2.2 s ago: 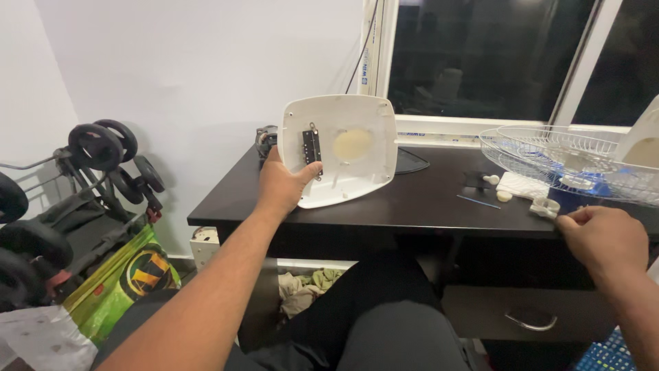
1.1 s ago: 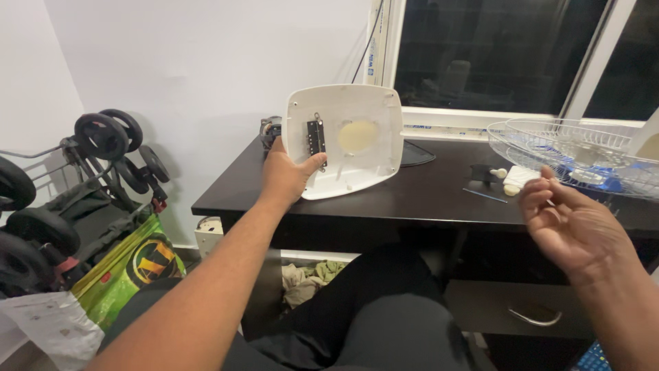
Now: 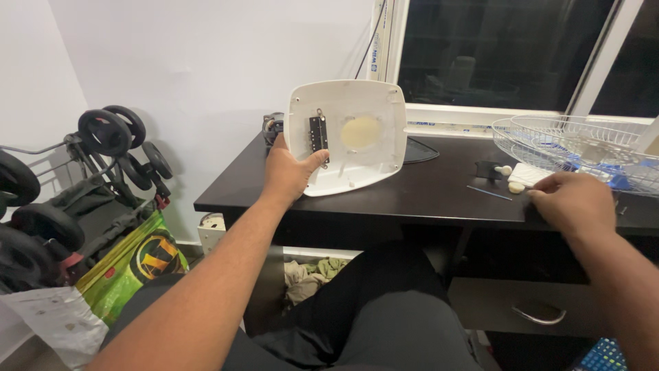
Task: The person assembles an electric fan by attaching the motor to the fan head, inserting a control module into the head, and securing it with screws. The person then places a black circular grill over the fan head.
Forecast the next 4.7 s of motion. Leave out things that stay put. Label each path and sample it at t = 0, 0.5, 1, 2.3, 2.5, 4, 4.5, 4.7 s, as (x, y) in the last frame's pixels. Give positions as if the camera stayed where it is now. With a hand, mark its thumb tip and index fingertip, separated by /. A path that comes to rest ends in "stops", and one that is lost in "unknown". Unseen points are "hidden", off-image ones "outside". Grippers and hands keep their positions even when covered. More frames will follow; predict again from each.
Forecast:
short metal screw: (529, 191) (530, 206) stops
long metal screw: hidden hidden (615, 189) (571, 189) (559, 191) (507, 200) stops
right hand: (536, 195)/(542, 193) (624, 197)/(627, 204) (623, 184)/(623, 193) (579, 197)/(575, 194) (560, 198)/(563, 195) (508, 201)/(517, 200) (508, 204)/(515, 201) (530, 195)/(536, 198)

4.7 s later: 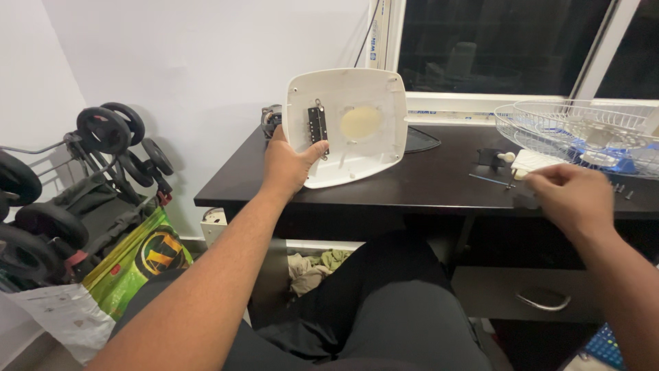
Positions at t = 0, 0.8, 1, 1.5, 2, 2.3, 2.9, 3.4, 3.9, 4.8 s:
short metal screw: hidden hidden hidden (603, 186) (413, 159) (326, 164) (319, 156) stops
right hand: (533, 183)/(539, 186) (607, 188)/(611, 191) (606, 188)/(611, 191) (604, 183)/(608, 188) (419, 159)/(425, 161) (327, 164)/(327, 164) (322, 159)/(326, 161) stops

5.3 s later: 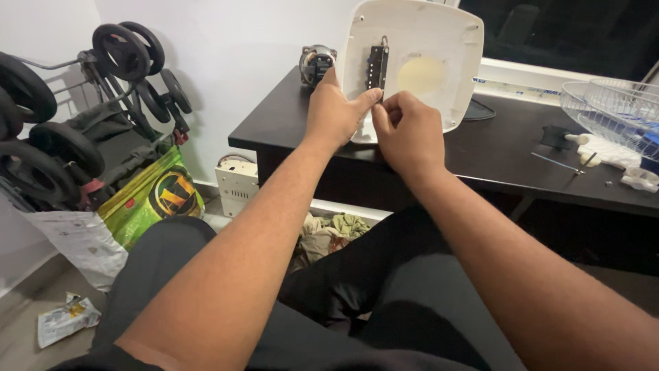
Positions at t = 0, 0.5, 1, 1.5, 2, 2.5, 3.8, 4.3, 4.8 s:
left hand: (378, 92)/(355, 75) (376, 93)/(357, 77) (376, 92)/(358, 76) (377, 92)/(357, 76) (378, 91)/(355, 78) (378, 89)/(359, 73) (379, 87)/(363, 74) (377, 92)/(363, 78) (375, 98)/(364, 86)
right hand: (376, 108)/(385, 113) (376, 111)/(383, 114) (374, 113)/(383, 112) (379, 105)/(388, 114) (377, 112)/(387, 112) (378, 107)/(386, 110) (378, 104)/(389, 108) (455, 138)/(458, 142) (606, 185)/(626, 183)

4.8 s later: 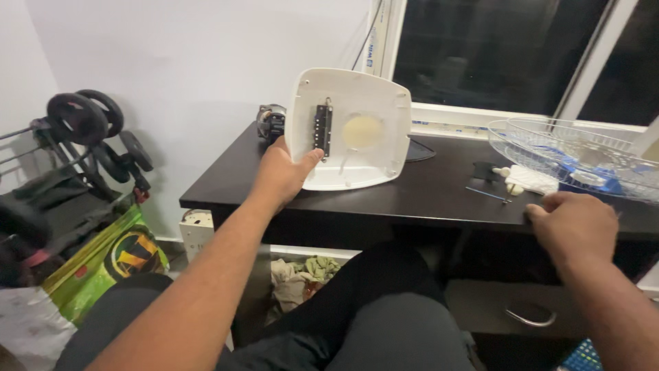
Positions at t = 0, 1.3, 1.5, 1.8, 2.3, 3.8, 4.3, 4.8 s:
short metal screw: hidden (497, 198) (431, 178) (355, 130) (325, 99) (319, 100) (317, 100) (324, 107)
left hand: (319, 154)/(309, 143) (315, 155)/(311, 146) (314, 155)/(308, 143) (312, 156)/(306, 144) (312, 155)/(309, 142) (324, 149)/(303, 129) stops
right hand: (530, 211)/(545, 207) (498, 199)/(504, 199) (438, 177)/(434, 184) (366, 126)/(362, 129) (334, 99)/(332, 99) (326, 98)/(323, 94) (325, 102)/(322, 99) (331, 107)/(332, 107)

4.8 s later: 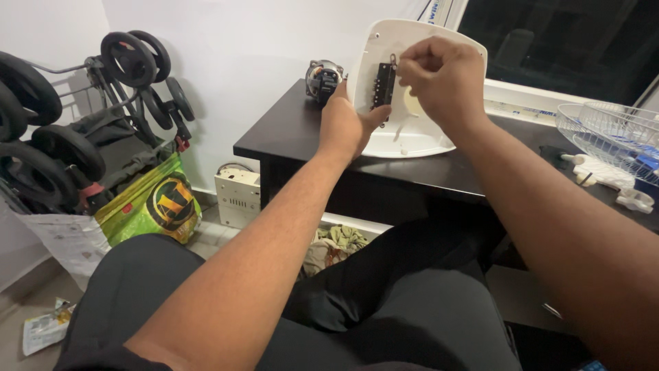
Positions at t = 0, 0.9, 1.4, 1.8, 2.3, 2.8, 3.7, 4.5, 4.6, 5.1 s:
thin metal screwdriver shaft: (563, 182) (563, 182) (563, 182) (563, 182) (563, 182) (563, 182) (563, 182) (563, 182) (563, 182) (538, 178)
right hand: (403, 63)/(404, 64) (394, 65)/(398, 61) (395, 60)/(401, 64) (398, 57)/(406, 60) (397, 57)/(404, 62) (396, 57)/(405, 64) (409, 51)/(417, 59) (520, 117)/(514, 112) (546, 136)/(540, 130) (546, 185)/(548, 182)

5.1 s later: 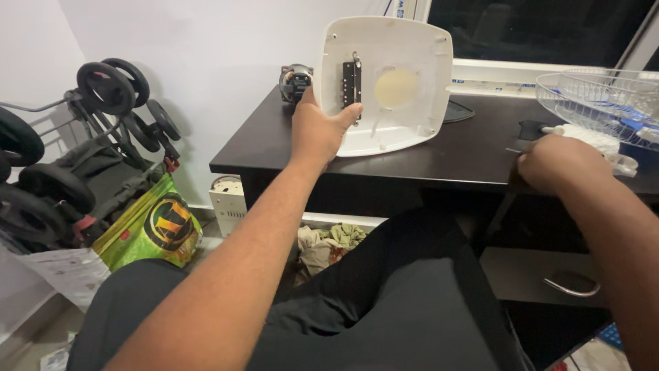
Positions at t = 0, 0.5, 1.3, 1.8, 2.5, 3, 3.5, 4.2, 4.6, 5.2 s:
thin metal screwdriver shaft: (518, 153) (447, 170) (376, 133) (367, 128) (369, 125) (366, 127) (359, 126) (362, 125) (368, 129) (361, 128)
right hand: (528, 159)/(530, 155) (461, 187)/(449, 166) (376, 132)/(381, 141) (372, 128)/(368, 134) (371, 127)/(372, 124) (368, 129)/(372, 126) (363, 123)/(370, 124) (372, 117)/(372, 121) (369, 128)/(372, 132) (368, 124)/(371, 130)

